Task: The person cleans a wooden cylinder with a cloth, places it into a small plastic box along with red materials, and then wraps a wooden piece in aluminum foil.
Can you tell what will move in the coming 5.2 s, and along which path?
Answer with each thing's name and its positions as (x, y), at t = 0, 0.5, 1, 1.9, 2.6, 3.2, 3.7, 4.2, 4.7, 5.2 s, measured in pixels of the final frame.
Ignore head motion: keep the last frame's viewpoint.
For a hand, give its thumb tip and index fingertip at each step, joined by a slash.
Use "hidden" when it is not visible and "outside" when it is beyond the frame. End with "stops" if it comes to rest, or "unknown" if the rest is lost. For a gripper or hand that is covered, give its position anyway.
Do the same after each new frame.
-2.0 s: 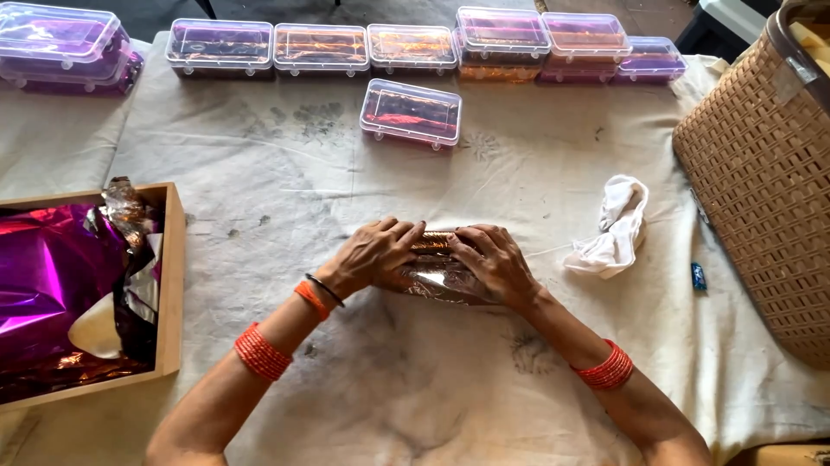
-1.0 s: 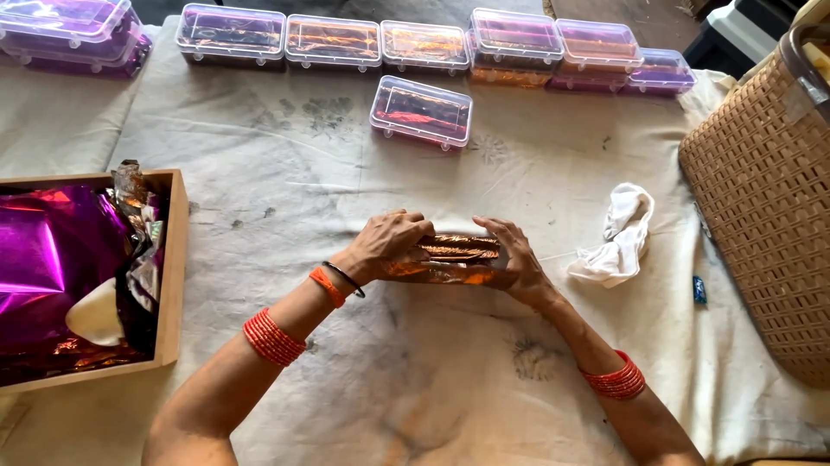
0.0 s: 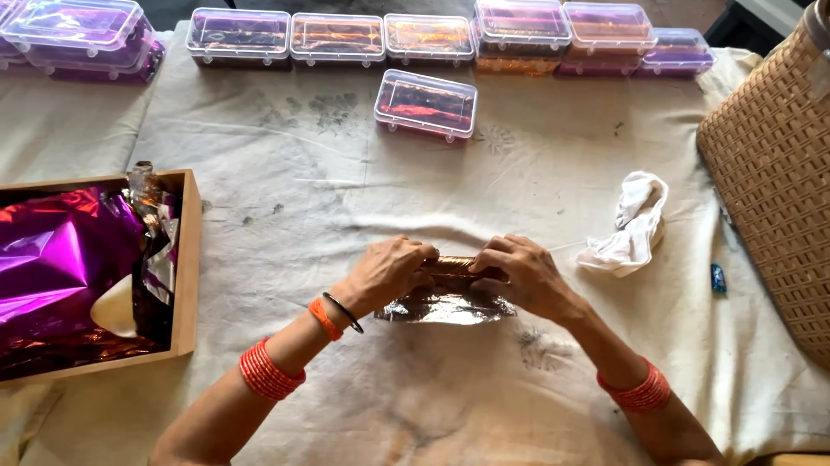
copper foil-wrapped cylinder: (449, 269) (449, 283) (449, 305) (438, 328) (450, 338) (444, 341) (447, 343) (445, 334) stops
clear plastic box with red foil contents: (425, 106) (425, 106) (425, 106) (425, 106) (420, 104) (426, 164) (419, 176) (407, 190) (428, 208) (425, 211)
left hand: (430, 277)/(430, 255) (432, 291)/(430, 267) (429, 314)/(420, 296) (418, 339)/(414, 311) (412, 352)/(409, 323) (405, 355)/(409, 326) (412, 358)/(406, 327) (414, 349)/(406, 317) stops
right hand: (473, 283)/(476, 265) (465, 289)/(465, 268) (466, 311)/(463, 288) (468, 352)/(452, 309) (442, 149)/(444, 126) (466, 195)/(464, 185) (455, 216)/(456, 208) (461, 202)/(462, 201) (461, 188)/(462, 174) (423, 242)/(420, 187)

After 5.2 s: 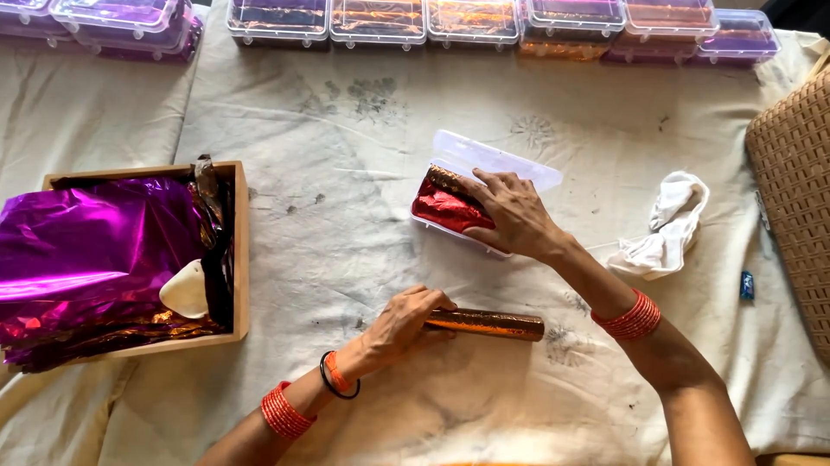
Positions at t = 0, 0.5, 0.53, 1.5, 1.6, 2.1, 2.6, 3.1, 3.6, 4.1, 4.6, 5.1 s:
copper foil-wrapped cylinder: (482, 322) (485, 309) (485, 298) (474, 224) (474, 225) (471, 224) (468, 223) (466, 225) (483, 229) (484, 229) (482, 233) (482, 225)
left hand: (451, 335)/(449, 305) (451, 318)/(448, 293) (450, 309)/(447, 285) (446, 227)/(441, 208) (447, 221)/(444, 206) (445, 221)/(458, 193) (431, 208)/(438, 195) (432, 223)/(439, 207) (441, 250)/(449, 234) (452, 252)/(457, 239) (444, 264)/(440, 245) (451, 273)/(452, 228)
right hand: (463, 234)/(463, 178) (469, 225)/(464, 181) (470, 224)/(465, 181) (496, 249)/(485, 216) (495, 248)/(486, 215) (490, 250)/(487, 221) (508, 248)/(501, 230) (513, 259)/(503, 238) (535, 233)/(514, 220) (511, 241)/(504, 222) (525, 237)/(543, 217) (507, 246)/(511, 224)

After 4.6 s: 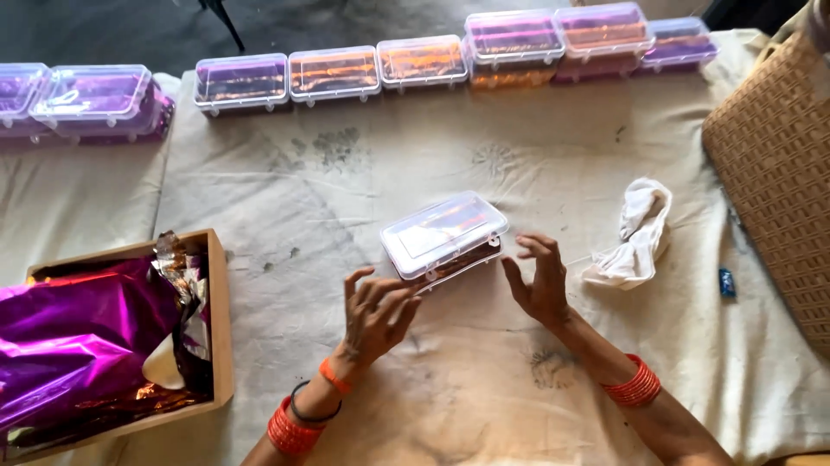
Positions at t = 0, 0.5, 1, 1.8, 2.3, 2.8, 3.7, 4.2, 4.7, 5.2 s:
clear plastic box with red foil contents: (445, 241) (442, 238) (430, 244) (428, 229) (471, 236) (557, 226) (645, 154) (689, 39) (729, 25) (713, 30)
left hand: (421, 299)/(414, 282) (431, 307)/(425, 262) (387, 273)/(369, 242) (357, 260)/(354, 240) (416, 243)/(413, 231) (497, 203)/(475, 200) (614, 171)/(569, 132) (601, 288)/(612, 247) (594, 313)/(608, 274) (598, 321)/(607, 277)
right hand: (498, 262)/(511, 241) (483, 273)/(483, 250) (476, 255)/(466, 246) (410, 274)/(382, 266) (464, 297)/(450, 293) (502, 284)/(511, 250) (637, 195)/(670, 187) (677, 71)/(700, 60) (706, 38)/(738, 45) (681, 49)/(710, 54)

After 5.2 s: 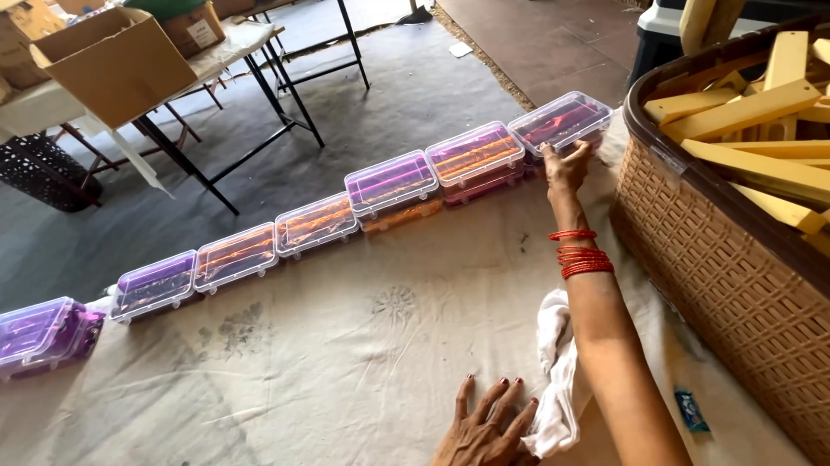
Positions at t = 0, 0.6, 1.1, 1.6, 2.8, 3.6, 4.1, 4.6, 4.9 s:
clear plastic box with red foil contents: (560, 124) (555, 126) (555, 141) stops
left hand: (537, 462)/(533, 402) (539, 463)/(534, 403) (531, 460)/(525, 404) (542, 463)/(542, 416) (537, 437)/(535, 392) (536, 440)/(537, 395) (538, 443)/(538, 398) (536, 437)/(534, 396) (536, 425)/(533, 393)
right hand: (544, 143)/(575, 140) (535, 146)/(564, 146) (515, 182)/(517, 167) outside (760, 152)/(729, 120) outside outside outside outside

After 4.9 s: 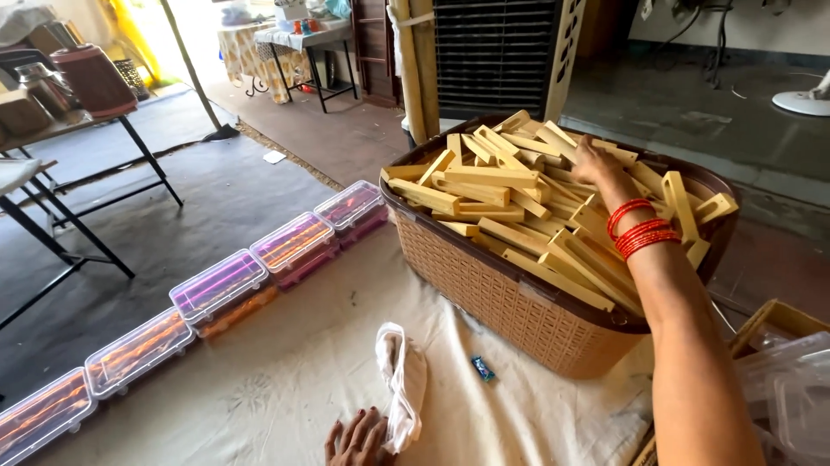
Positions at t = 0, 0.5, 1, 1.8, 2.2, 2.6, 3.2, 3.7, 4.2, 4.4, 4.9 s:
slotted wooden piece: (565, 140) (389, 265) (334, 378) stops
slotted wooden piece: (555, 146) (386, 278) outside stops
slotted wooden piece: hidden hidden hidden hidden (565, 124) (539, 161) (565, 149) (345, 385) (363, 409) stops
slotted wooden piece: hidden hidden hidden hidden hidden (560, 138) (584, 100) (335, 332) (335, 361) stops
slotted wooden piece: hidden hidden hidden hidden hidden hidden hidden (333, 399) (339, 416) stops
slotted wooden piece: hidden hidden hidden hidden hidden hidden hidden hidden hidden (596, 164) (580, 143)
left hand: (391, 445)/(381, 417) (389, 452)/(377, 418) (385, 446)/(375, 426) (384, 452)/(377, 433) (385, 453)/(378, 440) (383, 452)/(384, 447) outside/(382, 448) outside/(393, 462) outside/(395, 454) stops
right hand: (586, 171)/(593, 135) (468, 248)/(455, 241) (441, 171)/(434, 154) (529, 176)/(541, 170) (575, 150)/(591, 127) (545, 176)/(567, 147) (615, 146)/(598, 125) (374, 335)/(366, 330) (508, 195)/(498, 161) (597, 170)/(606, 148) (607, 148)/(609, 156)

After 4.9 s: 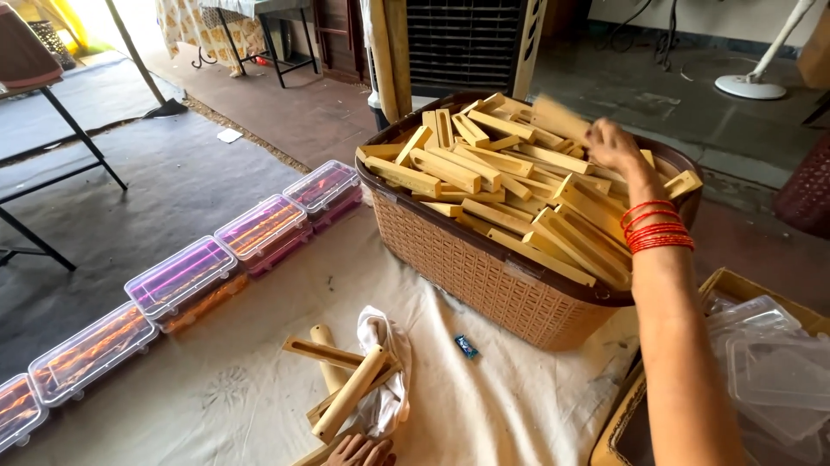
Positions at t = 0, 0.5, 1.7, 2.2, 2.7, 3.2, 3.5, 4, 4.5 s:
white cloth: (386, 370) (386, 370) (386, 370) (386, 370) (386, 370) (386, 370) (386, 370) (365, 336) (382, 411)
slotted wooden piece: (329, 366) (329, 366) (329, 366) (329, 366) (329, 366) (329, 366) (329, 366) (300, 321) (347, 336)
slotted wooden piece: (318, 454) (318, 454) (318, 454) (318, 454) (318, 454) (318, 454) (318, 454) (351, 377) (341, 365)
slotted wooden piece: (350, 392) (350, 392) (350, 392) (350, 392) (350, 392) (350, 392) (350, 392) (418, 361) (407, 391)
slotted wooden piece: (564, 122) (406, 215) (281, 394) (281, 394) (281, 394) (281, 394) (281, 394) hidden hidden
slotted wooden piece: hidden hidden (558, 121) (563, 121) (448, 221) (306, 344) (276, 366) (312, 301) (311, 302)
slotted wooden piece: hidden hidden hidden hidden hidden (334, 384) (340, 403) (401, 338) (398, 365)
right hand: (592, 127)/(593, 136) (450, 204)/(436, 205) (615, 147)/(583, 114) (622, 135)/(592, 109) unknown

